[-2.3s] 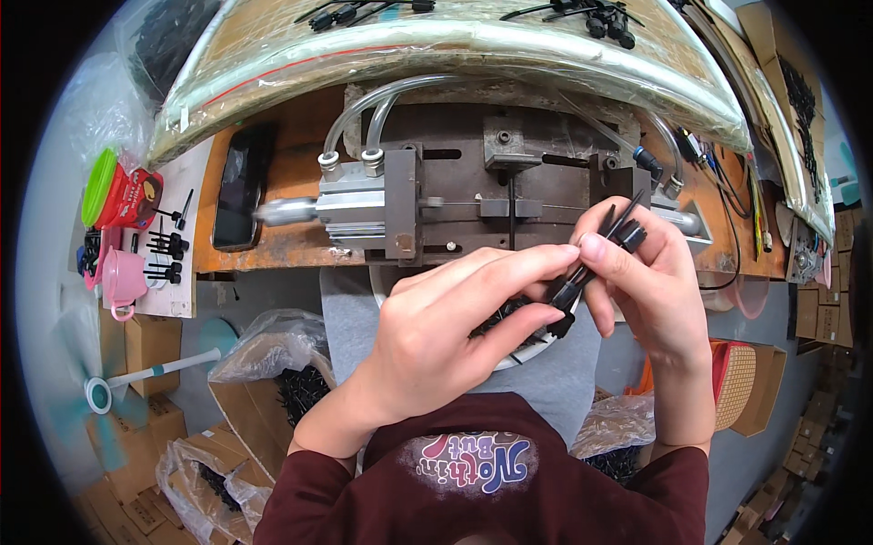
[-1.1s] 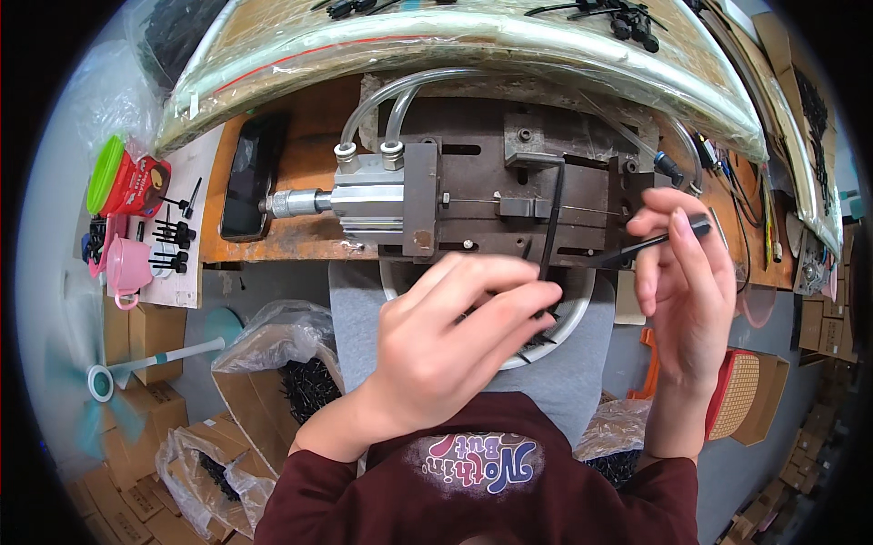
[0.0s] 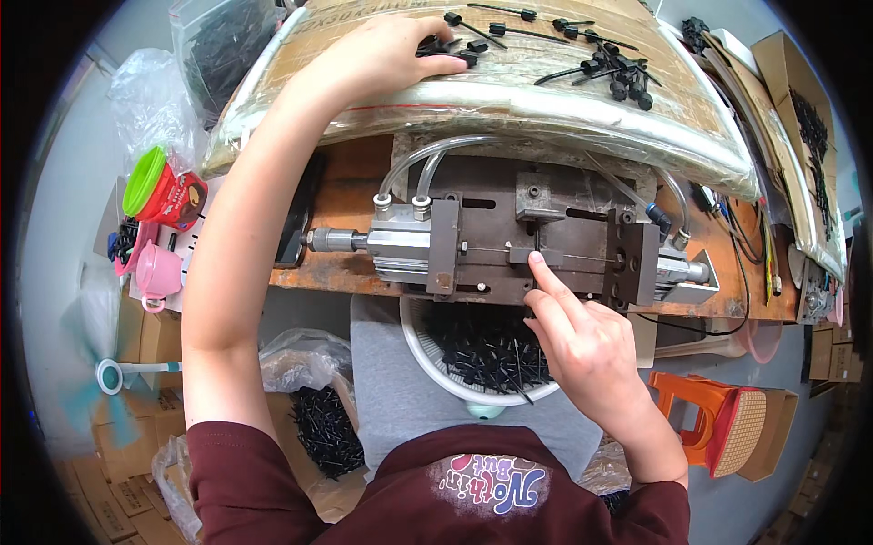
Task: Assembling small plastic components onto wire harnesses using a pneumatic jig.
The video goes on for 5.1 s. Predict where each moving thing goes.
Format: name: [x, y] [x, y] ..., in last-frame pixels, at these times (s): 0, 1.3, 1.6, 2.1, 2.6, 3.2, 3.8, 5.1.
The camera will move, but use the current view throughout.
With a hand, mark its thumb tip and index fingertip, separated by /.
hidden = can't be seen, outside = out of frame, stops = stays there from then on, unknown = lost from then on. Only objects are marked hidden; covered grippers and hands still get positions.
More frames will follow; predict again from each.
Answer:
small bunch of black plastic capped stems: [447, 52] [508, 295] [485, 292] [499, 269] [514, 306] [485, 304] [506, 374] hidden
black plastic stem with cap: hidden [628, 344] [536, 261] [538, 254] hidden hidden hidden hidden
black plastic stem with cap: hidden hidden hidden hidden [598, 337] [537, 252] hidden hidden
black plastic stem with cap: hidden hidden hidden hidden hidden hidden [571, 344] [537, 260]
left hand: [458, 67]/[435, 44] [480, 318]/[523, 280] [467, 312]/[488, 263] [464, 313]/[515, 268] [482, 311]/[508, 281] [455, 310]/[476, 291] [484, 340]/[514, 299] [456, 298]/[478, 227]
right hand: [548, 325]/[544, 305] [666, 408]/[650, 348] [533, 333]/[538, 313] [550, 342]/[540, 295] [635, 370]/[614, 318] [542, 324]/[543, 302] [570, 395]/[581, 349] [543, 338]/[542, 313]

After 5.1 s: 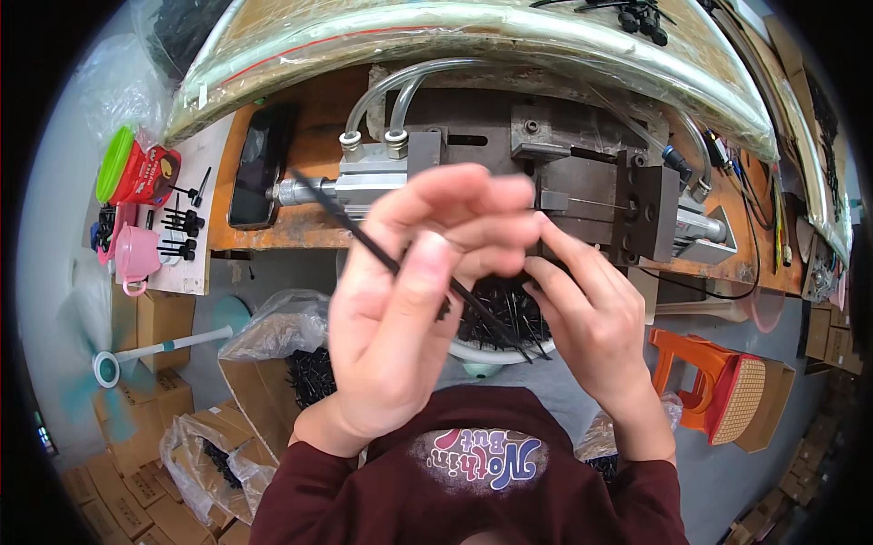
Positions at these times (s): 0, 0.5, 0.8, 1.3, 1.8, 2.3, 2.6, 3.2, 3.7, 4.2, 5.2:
bunch of black plastic capped stems: [636, 18] [636, 18] [636, 18] [636, 18] [636, 18] [588, 8] outside [620, 124] [725, 172] [681, 259] [675, 268]
black plastic stem with cap: [484, 313] [480, 180] [583, 257] [536, 192] [535, 201] hidden hidden hidden hidden hidden hidden
black plastic stem with cap: [371, 245] [335, 172] [480, 329] [480, 220] [503, 208] [534, 189] [536, 186] hidden hidden hidden hidden
black plastic stem with cap: hidden hidden hidden hidden hidden hidden hidden [574, 135] [525, 204] [538, 190] hidden
left hand: [436, 248]/[465, 160] [386, 191]/[423, 122] [531, 291]/[558, 215] [484, 304]/[468, 182] [506, 307]/[523, 247] [532, 280]/[533, 254] [531, 279]/[532, 255] [527, 209]/[527, 112] [505, 302]/[529, 269] [525, 292]/[545, 248] [530, 286]/[536, 252]
right hand: [545, 295]/[544, 266] [525, 316]/[527, 285] [548, 289]/[560, 257] [545, 291]/[539, 253] [682, 52]/[663, 9] [622, 9]/outside outside [640, 128]/[627, 68] [711, 171]/[716, 150] [704, 250]/[691, 234] [698, 247]/[679, 240]

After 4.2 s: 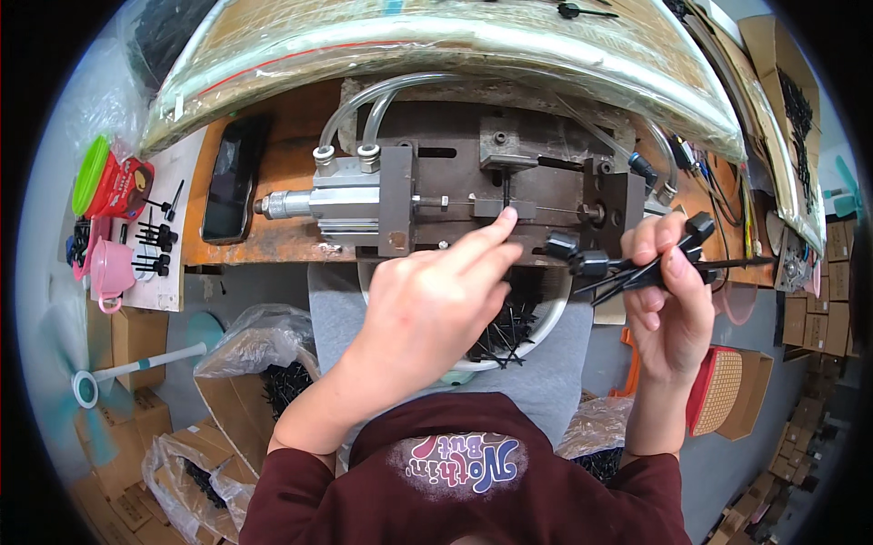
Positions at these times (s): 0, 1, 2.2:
bunch of black plastic capped stems: [648, 262] [641, 270] [580, 328]
black plastic stem with cap: hidden [507, 202] [504, 223]
left hand: [497, 300]/[514, 256] [501, 293]/[506, 260] [543, 352]/[553, 300]
right hand: [670, 252]/[658, 237] [665, 248]/[646, 243] [566, 306]/[571, 261]

